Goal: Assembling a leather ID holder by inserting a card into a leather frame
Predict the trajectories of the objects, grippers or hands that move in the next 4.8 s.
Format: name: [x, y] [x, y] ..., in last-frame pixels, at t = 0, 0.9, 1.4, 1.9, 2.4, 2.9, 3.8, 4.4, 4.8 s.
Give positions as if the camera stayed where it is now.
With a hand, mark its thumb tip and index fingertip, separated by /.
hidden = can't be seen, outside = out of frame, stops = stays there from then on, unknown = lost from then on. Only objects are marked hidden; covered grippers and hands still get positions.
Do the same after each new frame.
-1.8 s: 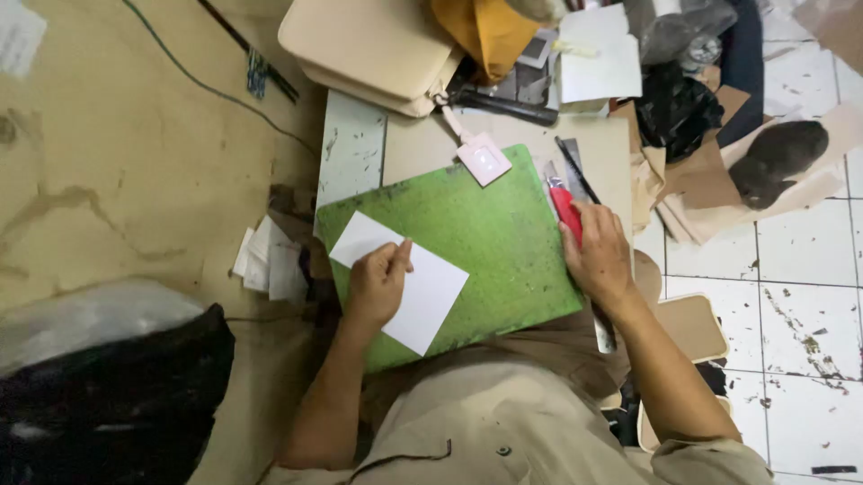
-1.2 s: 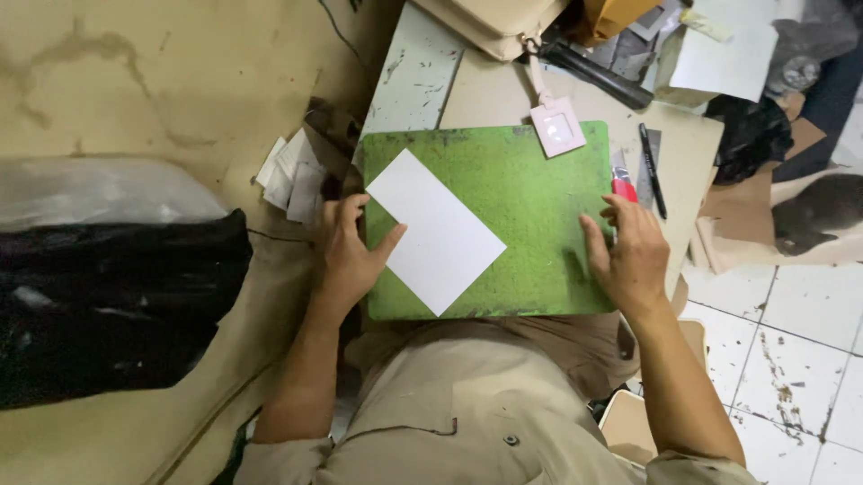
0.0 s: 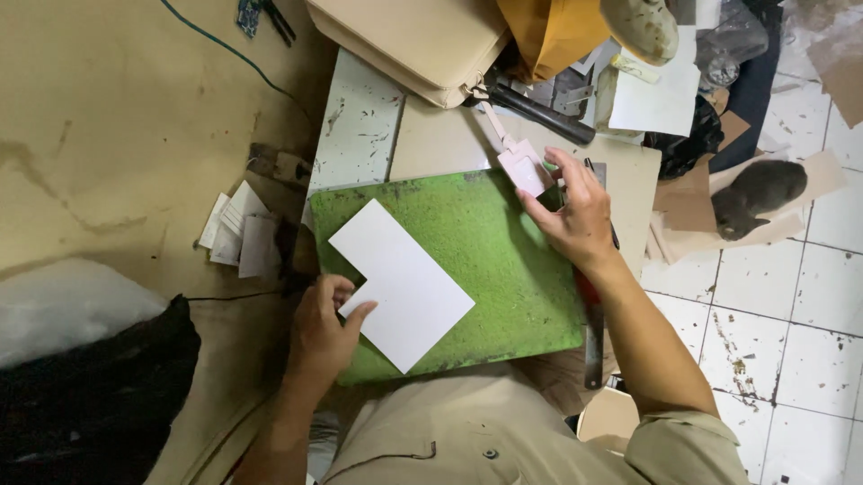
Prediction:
pink leather ID holder with strap: [526, 170] [499, 182] [495, 180] [490, 179] [493, 177] [495, 177] [514, 175] [512, 175] [504, 177]
white notched card sheet: [402, 283] [374, 201] stops
left hand: [377, 308]/[347, 292] [483, 118]/[493, 108] [485, 120]/[493, 102] [485, 118]/[493, 102] [489, 120]/[500, 103] [492, 123]/[494, 100] [485, 103]/[483, 93] [490, 116]/[492, 114] [497, 136]/[503, 136]
right hand: [521, 192]/[547, 149] [502, 209]/[523, 178] [500, 202]/[512, 178] [496, 202]/[505, 180] [505, 190]/[519, 166] [496, 126]/[513, 102] [497, 126]/[498, 107] [519, 126]/[515, 114] [510, 147]/[513, 128]

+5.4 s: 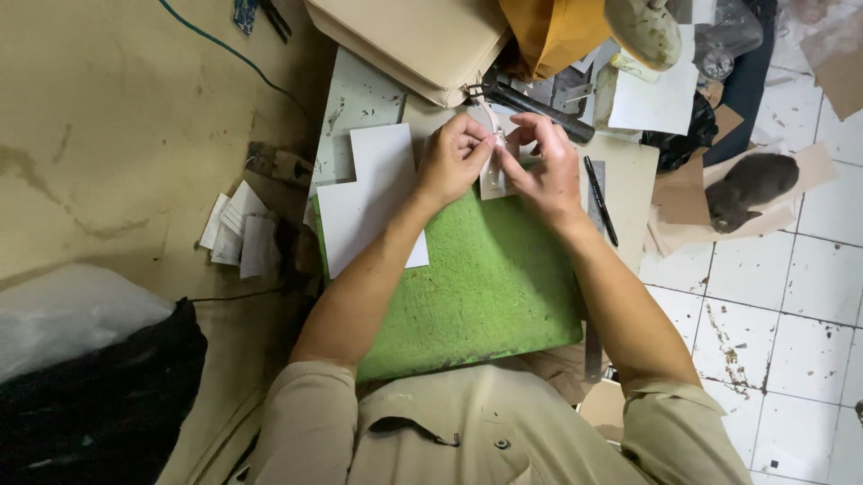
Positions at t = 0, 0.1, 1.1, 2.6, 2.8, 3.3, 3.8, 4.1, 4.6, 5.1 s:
pink leather ID holder with strap: [496, 172] [494, 175] [502, 145] [495, 121] [495, 122] [489, 138] stops
left hand: [489, 139]/[489, 131] [495, 134]/[497, 118] [492, 108]/[490, 112] [485, 119]/[476, 100] [489, 124]/[482, 103] [478, 114]/[468, 90] [478, 115]/[468, 94] [475, 114]/[467, 106] [479, 113]/[466, 96] [482, 110]/[466, 95]
right hand: [499, 146]/[515, 119] [497, 143]/[509, 117] [505, 140]/[525, 111] [512, 125]/[526, 108] [497, 132]/[518, 112] [486, 143]/[502, 123] [493, 116]/[510, 92] [512, 95]/[518, 78] [494, 102]/[502, 81] [499, 113]/[505, 96]

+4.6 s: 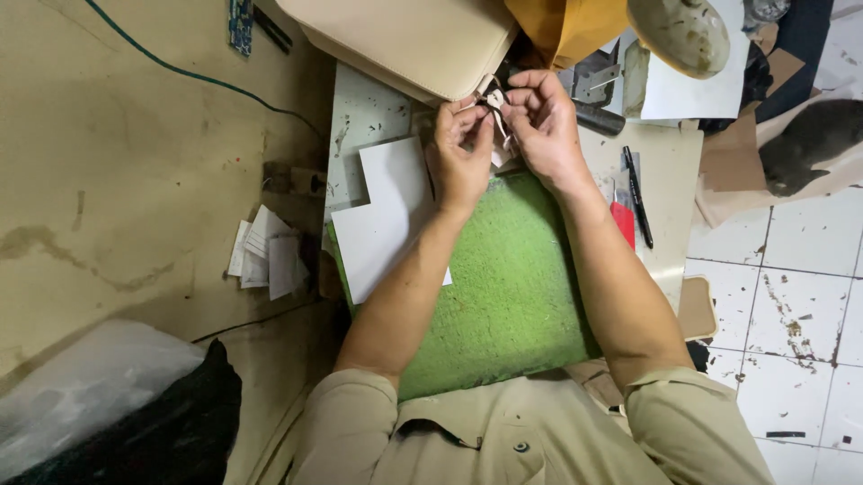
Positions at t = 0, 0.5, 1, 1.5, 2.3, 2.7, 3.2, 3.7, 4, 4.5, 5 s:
pink leather ID holder with strap: [504, 148] [502, 150] [507, 150] [530, 152] [524, 161] [539, 184] [524, 185] [520, 184] [518, 190] [511, 198] [500, 197]
left hand: [490, 119]/[475, 103] [493, 118]/[475, 101] [493, 123]/[479, 113] [491, 120]/[481, 115] [497, 121]/[482, 109] [496, 123]/[480, 104] [493, 121]/[481, 104] [489, 111]/[491, 103] [506, 124]/[506, 116] [512, 124]/[507, 120] [494, 118]/[491, 115]
right hand: [506, 107]/[513, 84] [512, 118]/[517, 100] [514, 122]/[522, 101] [535, 122]/[545, 99] [549, 114]/[541, 126] [530, 164]/[522, 145] [514, 167]/[504, 140] [515, 127]/[507, 122] [509, 108]/[511, 100] [508, 114]/[507, 110] [506, 112]/[504, 102]

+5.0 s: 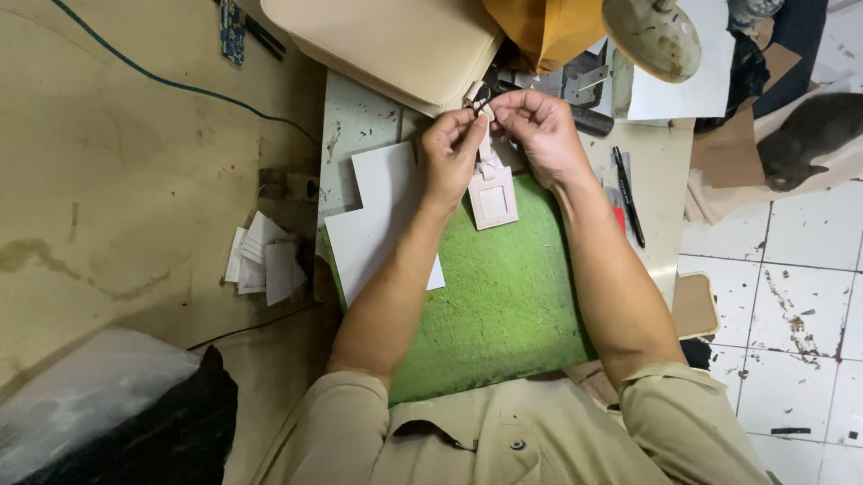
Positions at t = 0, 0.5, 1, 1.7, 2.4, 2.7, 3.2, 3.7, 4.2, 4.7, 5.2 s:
pink leather ID holder with strap: [492, 198] [488, 194] [488, 191] [477, 174] [471, 138] [475, 138] [487, 129] [485, 130] [489, 122] [496, 128] [508, 138]
left hand: [484, 120]/[482, 116] [473, 107]/[479, 122] [468, 119]/[465, 119] [466, 117]/[468, 127] [460, 107]/[461, 109] [462, 111]/[466, 110] [469, 125]/[467, 116] [473, 130]/[471, 114] [478, 131]/[475, 105] [482, 133]/[499, 91] [487, 93]/[491, 102]
right hand: [496, 114]/[493, 103] [484, 105]/[498, 96] [498, 107]/[517, 89] [495, 92]/[518, 73] [525, 112]/[509, 100] [491, 104]/[500, 106] [505, 110]/[511, 111] [494, 122]/[495, 111] [511, 121]/[513, 113] [504, 120]/[506, 105] [527, 118]/[524, 105]

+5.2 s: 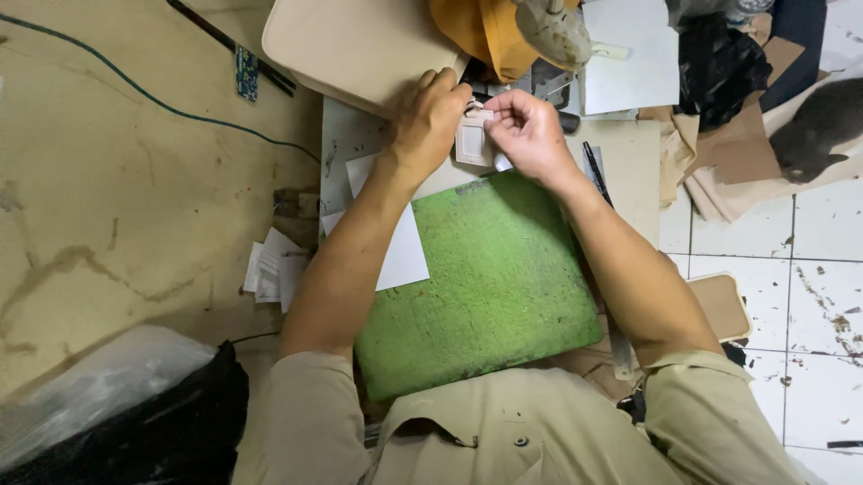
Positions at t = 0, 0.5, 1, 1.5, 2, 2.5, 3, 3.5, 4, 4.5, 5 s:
pink leather ID holder with strap: [473, 140] [484, 128] [473, 122] [473, 118] [460, 121] [449, 137] [452, 141] [446, 117] [441, 114] [439, 130] [435, 127]
left hand: [449, 102]/[454, 110] [457, 100]/[466, 84] [440, 77]/[453, 71] [451, 98]/[443, 98] [445, 96]/[436, 99] [460, 120]/[448, 103] [461, 130]/[453, 109] [449, 123]/[447, 109] [438, 129]/[439, 127] [442, 144]/[442, 140] [430, 141]/[429, 142]
right hand: [488, 121]/[485, 110] [500, 104]/[496, 93] [489, 101]/[491, 81] [485, 100]/[490, 80] [475, 101]/[470, 74] [460, 111]/[457, 96] [453, 123]/[454, 106] [448, 124]/[448, 121] [450, 120]/[445, 120] [450, 127]/[444, 122] [451, 124]/[451, 124]

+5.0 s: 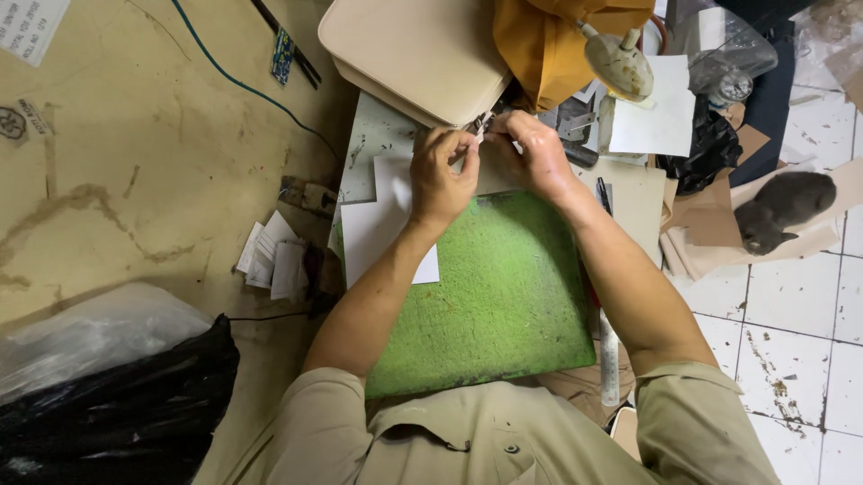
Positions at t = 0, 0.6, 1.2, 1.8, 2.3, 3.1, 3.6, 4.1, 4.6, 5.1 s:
pink leather ID holder with strap: [477, 136] [479, 134] [491, 137] [477, 143] [474, 145] [474, 143] [491, 137] [478, 152] stops
left hand: [472, 148]/[472, 148] [470, 139]/[471, 139] [483, 140]/[476, 140] [482, 148]/[478, 141] [479, 152]/[482, 131] [480, 150]/[478, 126] [479, 144]/[484, 137] [484, 166]/[475, 150] [476, 165]/[478, 134] [469, 166]/[473, 126]
right hand: [490, 136]/[492, 136] [490, 135]/[488, 128] [497, 143]/[500, 129] [514, 139]/[500, 135] [501, 136]/[495, 129] [496, 127]/[488, 122] [504, 125]/[495, 131] [493, 130]/[485, 124] [495, 140]/[482, 130] [491, 139]/[481, 129]

